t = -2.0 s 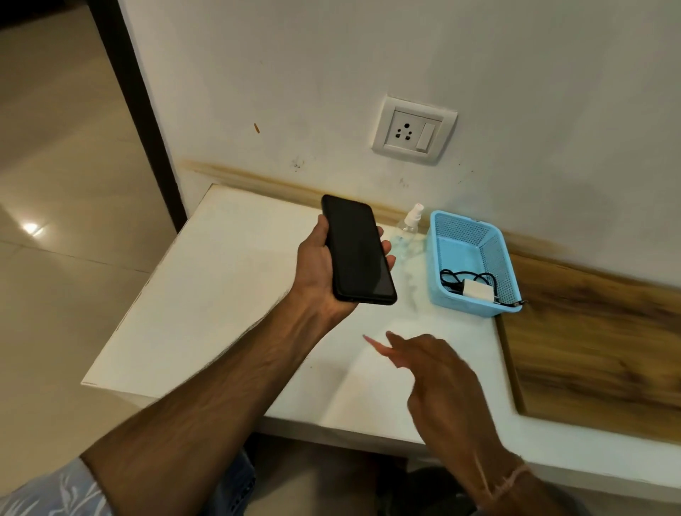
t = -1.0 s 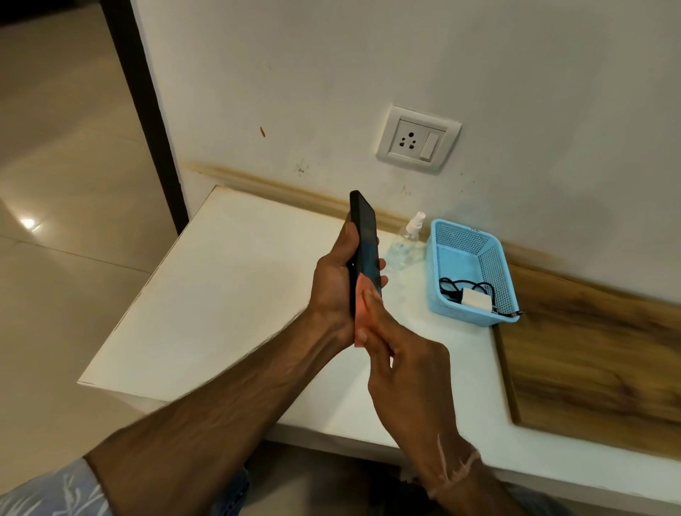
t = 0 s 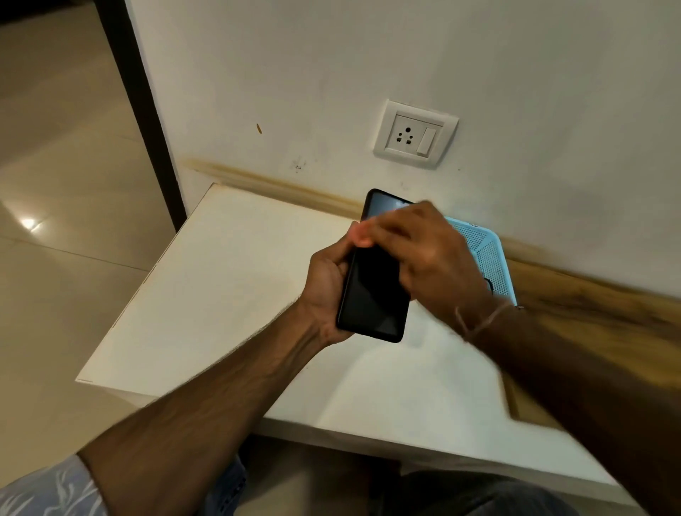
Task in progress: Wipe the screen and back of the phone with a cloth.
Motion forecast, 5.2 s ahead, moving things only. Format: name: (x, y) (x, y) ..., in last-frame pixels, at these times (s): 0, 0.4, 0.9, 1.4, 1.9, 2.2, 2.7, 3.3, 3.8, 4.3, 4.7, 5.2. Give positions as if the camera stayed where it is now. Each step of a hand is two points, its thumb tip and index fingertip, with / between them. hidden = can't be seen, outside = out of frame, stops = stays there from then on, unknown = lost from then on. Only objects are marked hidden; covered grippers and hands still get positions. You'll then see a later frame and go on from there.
black smartphone: (379, 266) (375, 261) (375, 272) (375, 268) (367, 256) stops
small orange cloth: (365, 233) (353, 290) (368, 218) (374, 194) (365, 257) (347, 284) (356, 302) (379, 258) (383, 270) (386, 295) stops
left hand: (366, 228)/(405, 240) (356, 228)/(401, 247) (363, 228)/(403, 247) (358, 227)/(401, 241) (342, 222)/(388, 236) (332, 223)/(379, 235) (335, 225)/(380, 235) (336, 224)/(383, 235) (338, 225)/(376, 245) (337, 223)/(383, 236) (337, 225)/(395, 235) (335, 226)/(390, 235)
right hand: (393, 236)/(370, 224) (367, 299)/(351, 302) (382, 239)/(369, 233) (386, 217)/(374, 207) (380, 271)/(359, 268) (362, 301)/(345, 293) (361, 324)/(352, 304) (373, 331)/(364, 245) (335, 306)/(360, 251) (350, 330)/(375, 275) (388, 294)/(390, 269) (381, 343)/(381, 281)

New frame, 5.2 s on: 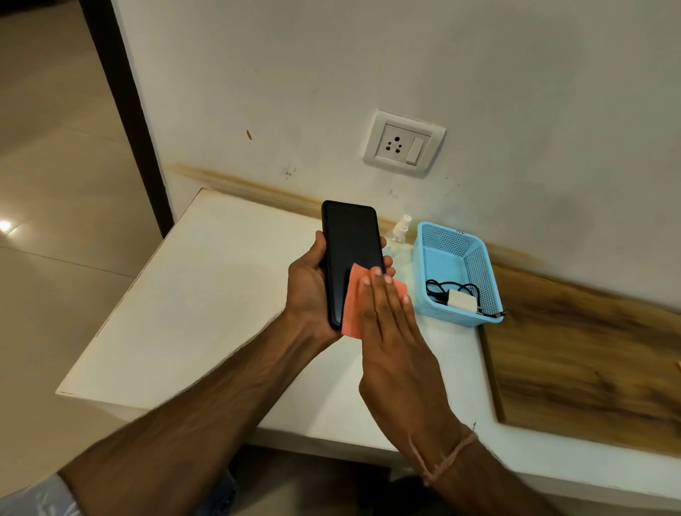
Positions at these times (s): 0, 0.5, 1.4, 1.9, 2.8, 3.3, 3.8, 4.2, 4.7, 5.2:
black smartphone: (354, 262) (365, 265) (363, 269) (373, 273) (366, 271) (372, 286) (360, 281) (366, 284) (350, 275) (347, 280)
small orange cloth: (372, 302) (361, 296) (377, 226) (384, 218) (370, 315) (371, 323) (372, 331) (370, 251) (344, 318) (350, 260)
left hand: (326, 233)/(381, 242) (340, 234)/(388, 253) (335, 234)/(376, 239) (343, 236)/(385, 238) (341, 234)/(389, 249) (348, 248)/(392, 250) (329, 249)/(374, 261) (338, 248)/(380, 260) (323, 241)/(365, 255) (325, 241)/(366, 254)
right hand: (372, 350)/(372, 288) (370, 333)/(343, 274) (335, 256)/(348, 202) (357, 247)/(358, 192) (344, 337)/(351, 285) (363, 228)/(388, 196) (338, 358)/(352, 304) (390, 265)/(372, 245) (352, 342)/(340, 318) (357, 280)/(343, 261)

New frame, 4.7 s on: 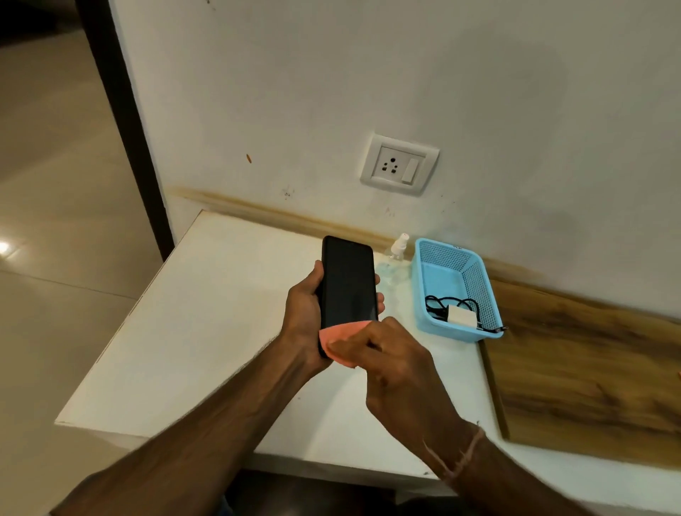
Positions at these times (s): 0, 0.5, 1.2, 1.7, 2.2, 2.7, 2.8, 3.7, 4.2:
black smartphone: (349, 296) (347, 300) (349, 294) (352, 294) (351, 297) (350, 294) (354, 299) (349, 290) (360, 307)
small orange cloth: (345, 340) (349, 281) (340, 321) (357, 273) (361, 265) (366, 326) (372, 296) (366, 313) (374, 291)
left hand: (322, 263)/(364, 275) (324, 262)/(364, 275) (330, 261)/(369, 270) (328, 259)/(366, 269) (329, 260)/(365, 271) (332, 260)/(372, 274) (333, 261)/(373, 276) (332, 256)/(368, 273) (347, 273)/(377, 286)
right hand: (353, 365)/(341, 340) (356, 302)/(342, 282) (345, 345)/(332, 321) (374, 294)/(357, 277) (384, 283)/(362, 266) (386, 336)/(362, 318) (390, 311)/(377, 288) (367, 339)/(362, 300) (359, 305)/(371, 274)

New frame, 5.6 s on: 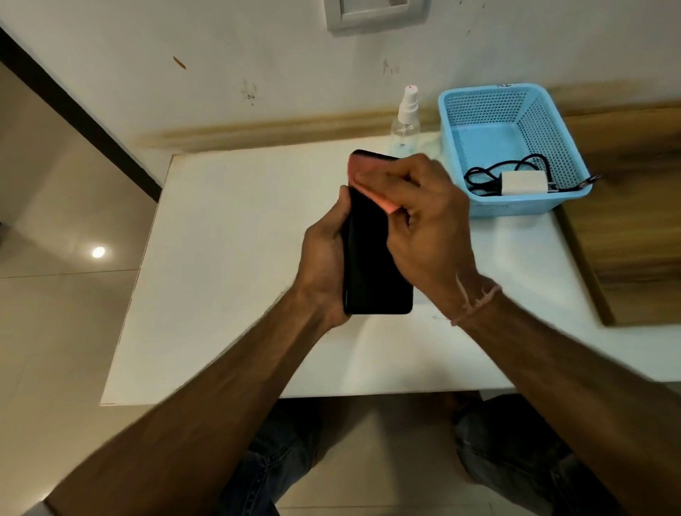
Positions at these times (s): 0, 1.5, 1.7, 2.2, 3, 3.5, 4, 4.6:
black smartphone: (377, 234) (371, 243) (365, 231) (367, 234) (365, 234) (368, 236) (359, 234) (365, 232)
small orange cloth: (372, 181) (340, 177) (383, 157) (381, 162) (382, 160) (363, 173) (342, 179) (383, 163)
left hand: (348, 191)/(398, 201) (349, 195)/(383, 189) (328, 186)/(379, 189) (330, 186)/(379, 195) (328, 188)/(382, 195) (333, 190)/(383, 193) (331, 184)/(378, 185) (330, 184)/(384, 189)
right hand: (385, 188)/(365, 165) (349, 188)/(328, 172) (387, 166)/(370, 148) (391, 168)/(372, 146) (390, 167)/(375, 144) (363, 182)/(348, 160) (351, 178)/(334, 161) (392, 173)/(377, 141)

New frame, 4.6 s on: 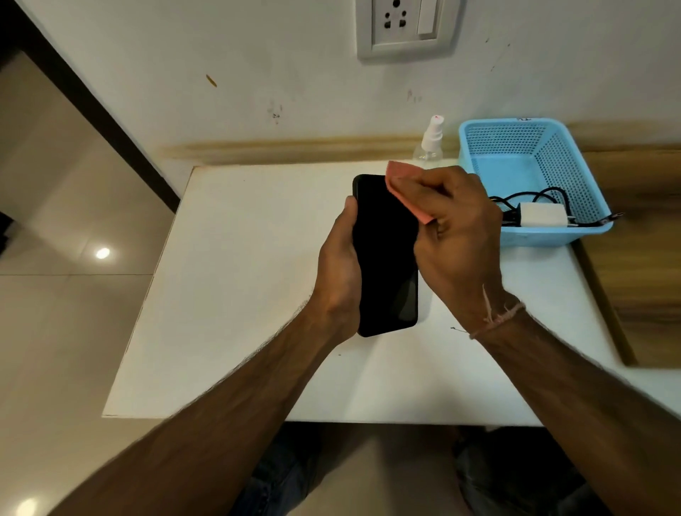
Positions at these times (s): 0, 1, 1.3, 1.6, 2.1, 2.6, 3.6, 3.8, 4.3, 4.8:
small orange cloth: (409, 188) (403, 186) (383, 196) (384, 197) (410, 181) (377, 200) (367, 206) (393, 195) (362, 207) (398, 192)
left hand: (353, 206)/(407, 215) (355, 204)/(403, 208) (361, 206)/(401, 210) (362, 208)/(403, 209) (356, 205)/(408, 207) (355, 205)/(400, 204) (348, 205)/(397, 205) (349, 206)/(401, 209) (344, 204)/(396, 206) (340, 202)/(392, 206)
right hand: (416, 198)/(404, 167) (411, 194)/(398, 162) (403, 198)/(386, 172) (391, 205)/(376, 180) (416, 188)/(402, 161) (386, 208)/(372, 181) (369, 211)/(359, 189) (401, 205)/(386, 174) (384, 208)/(366, 180) (412, 206)/(394, 171)

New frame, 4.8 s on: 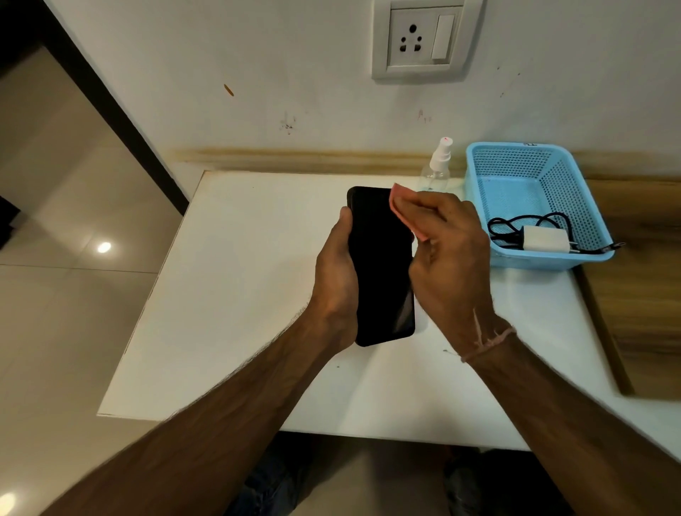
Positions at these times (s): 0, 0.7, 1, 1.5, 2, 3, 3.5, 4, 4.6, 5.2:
black smartphone: (381, 266) (387, 270) (384, 270) (378, 269) (381, 269) (376, 264) (387, 270) (362, 255) (367, 260) (367, 261)
small orange cloth: (405, 210) (393, 215) (387, 222) (369, 245) (377, 247) (402, 234) (419, 210) (367, 301) (364, 308) (367, 223)
left hand: (348, 216)/(400, 224) (355, 219)/(399, 225) (349, 218)/(398, 228) (346, 216)/(392, 228) (348, 215)/(393, 227) (340, 214)/(386, 227) (350, 220)/(397, 234) (331, 205)/(383, 220) (329, 209)/(391, 227) (325, 206)/(387, 213)
right hand: (419, 225)/(403, 189) (394, 230)/(377, 203) (401, 231)/(379, 214) (386, 247)/(362, 232) (388, 248)/(365, 232) (413, 240)/(395, 225) (430, 222)/(417, 192) (370, 315)/(346, 300) (365, 349)/(343, 296) (382, 256)/(347, 201)

